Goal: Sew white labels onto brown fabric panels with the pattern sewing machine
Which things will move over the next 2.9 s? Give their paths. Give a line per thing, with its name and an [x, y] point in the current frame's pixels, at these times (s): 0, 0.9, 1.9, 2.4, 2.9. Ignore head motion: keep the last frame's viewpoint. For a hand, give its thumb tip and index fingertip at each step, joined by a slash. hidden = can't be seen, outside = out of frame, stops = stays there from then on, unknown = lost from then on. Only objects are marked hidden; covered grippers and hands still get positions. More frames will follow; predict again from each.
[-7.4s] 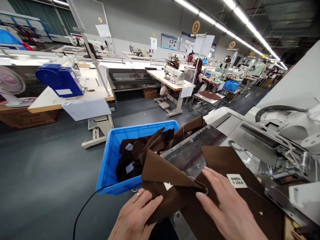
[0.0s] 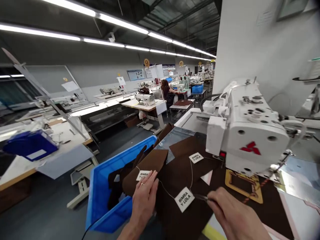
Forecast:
brown panel with white label: [146, 173] [162, 164] [169, 165] [119, 158] [116, 164]
metal thread snips: [201, 198] [178, 181] [177, 191] [194, 205] hidden
left hand: [157, 180]/[158, 171] [169, 165]/[172, 158] [171, 162]/[175, 166] [109, 143]/[110, 145] [109, 149]/[109, 160]
right hand: [207, 196]/[202, 198] [181, 179]/[184, 182] [178, 193]/[185, 191] [195, 207]/[190, 190] unknown

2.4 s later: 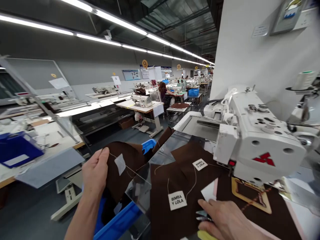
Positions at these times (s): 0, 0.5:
brown panel with white label: [122, 167] [121, 175]
left hand: [112, 150]/[112, 151] [114, 158]/[113, 170]

